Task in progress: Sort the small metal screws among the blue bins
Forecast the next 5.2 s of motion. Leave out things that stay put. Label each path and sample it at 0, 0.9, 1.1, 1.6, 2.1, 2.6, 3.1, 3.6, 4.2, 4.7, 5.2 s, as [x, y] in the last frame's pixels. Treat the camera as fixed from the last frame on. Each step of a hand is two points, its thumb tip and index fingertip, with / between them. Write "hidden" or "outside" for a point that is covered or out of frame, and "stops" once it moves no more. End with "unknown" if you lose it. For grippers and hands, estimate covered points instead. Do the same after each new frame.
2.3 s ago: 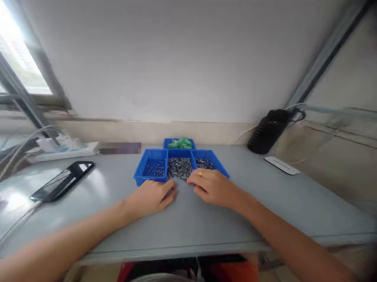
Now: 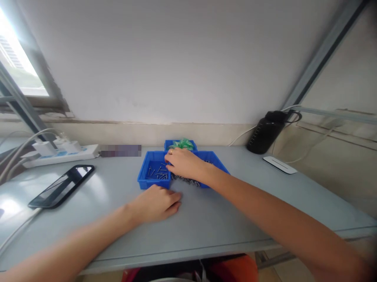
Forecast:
small metal screw: hidden hidden [178, 190] [178, 197] [180, 197] [182, 199] [181, 199] [183, 198] stops
left hand: [177, 204]/[171, 207] [177, 202]/[171, 206] [176, 199]/[169, 201] [177, 200]/[172, 202] [178, 201]/[174, 200] [179, 203]/[175, 205] [180, 202]/[171, 206] [183, 202]/[172, 206] [184, 200]/[185, 200] [181, 198]/[178, 199] [182, 197]/[176, 201]
right hand: [168, 164]/[169, 164] [186, 170]/[182, 172] [189, 191]/[186, 194] [183, 199]/[186, 202] [188, 200]/[202, 203] [189, 203]/[203, 205] [187, 201]/[202, 203] [191, 199]/[202, 204] [186, 198]/[186, 204] [187, 198]/[190, 203] [187, 199]/[190, 202]

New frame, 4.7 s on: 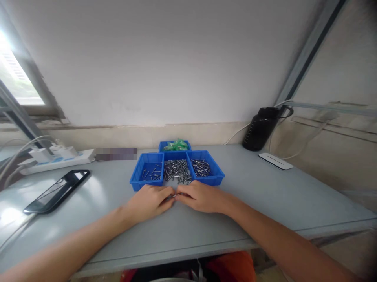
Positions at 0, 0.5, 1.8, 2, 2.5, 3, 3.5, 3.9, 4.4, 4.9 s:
left hand: [173, 199]/[171, 200] [174, 197]/[169, 201] [174, 199]/[172, 199] [174, 199]/[173, 198] [173, 200]/[174, 199] [172, 199]/[169, 201] [172, 199]/[168, 198] [172, 200]/[168, 200] [171, 201]/[166, 203] [169, 203]/[164, 208]

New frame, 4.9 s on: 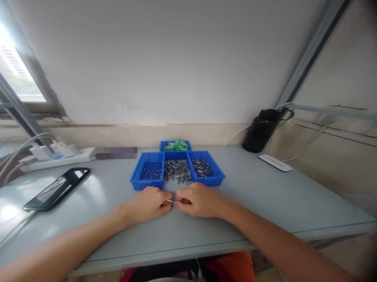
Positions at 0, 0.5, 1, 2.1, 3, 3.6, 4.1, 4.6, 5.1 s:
small metal screw: [171, 201] [172, 201] [172, 200] [178, 198] stops
left hand: [168, 202]/[164, 207] [167, 202]/[164, 208] [171, 203]/[164, 206] [174, 201]/[175, 201] [172, 196]/[171, 196] [174, 198]/[177, 198] [174, 199]/[169, 203] [174, 199]/[168, 201] [175, 198]/[174, 198]
right hand: [178, 203]/[186, 207] [179, 203]/[188, 207] [180, 202]/[187, 206] [178, 202]/[180, 202] [179, 196]/[184, 199] [180, 198]/[183, 199] [179, 197]/[183, 199] [181, 196]/[180, 197] [180, 197]/[181, 202]

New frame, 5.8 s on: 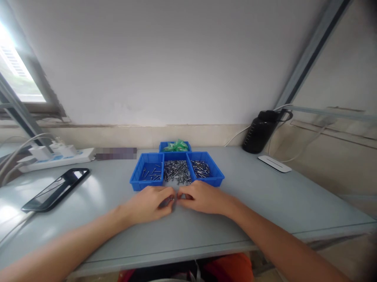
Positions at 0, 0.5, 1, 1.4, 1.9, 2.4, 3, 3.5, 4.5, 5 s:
left hand: [171, 203]/[172, 202] [172, 202]/[173, 204] [173, 199]/[172, 200] [175, 201]/[179, 198] [173, 198]/[168, 202] [172, 199]/[169, 200] [176, 202]/[179, 199] [172, 202]/[173, 201] [175, 201]/[169, 202] [173, 200]/[167, 201]
right hand: [179, 202]/[181, 203] [179, 197]/[183, 200] [182, 198]/[183, 200] [181, 199]/[183, 200] [180, 192]/[182, 195] [181, 192]/[182, 195] [180, 198]/[183, 202] [182, 200]/[181, 198] [180, 200]/[183, 202] [183, 198]/[184, 200]

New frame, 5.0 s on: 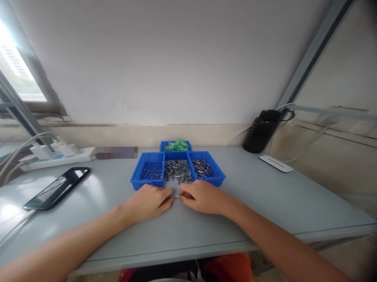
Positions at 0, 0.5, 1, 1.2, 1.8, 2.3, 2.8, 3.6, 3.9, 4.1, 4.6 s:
left hand: [173, 199]/[167, 201] [171, 197]/[166, 199] [174, 196]/[171, 198] [173, 197]/[167, 200] [173, 199]/[167, 201] [175, 199]/[176, 197] [169, 202]/[172, 202] [171, 200]/[168, 202] [171, 199]/[167, 201] [171, 199]/[169, 198] [173, 198]/[175, 196]

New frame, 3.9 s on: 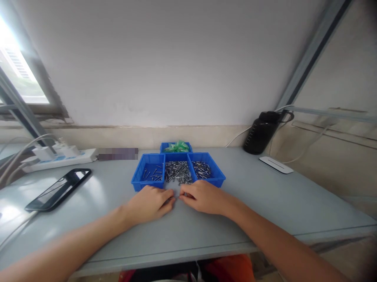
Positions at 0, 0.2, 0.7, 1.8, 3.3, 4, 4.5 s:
left hand: [172, 200]/[168, 202] [172, 200]/[169, 199] [174, 199]/[176, 197] [176, 205]/[178, 203] [174, 199]/[173, 199] [174, 202]/[169, 204] [172, 199]/[168, 203]

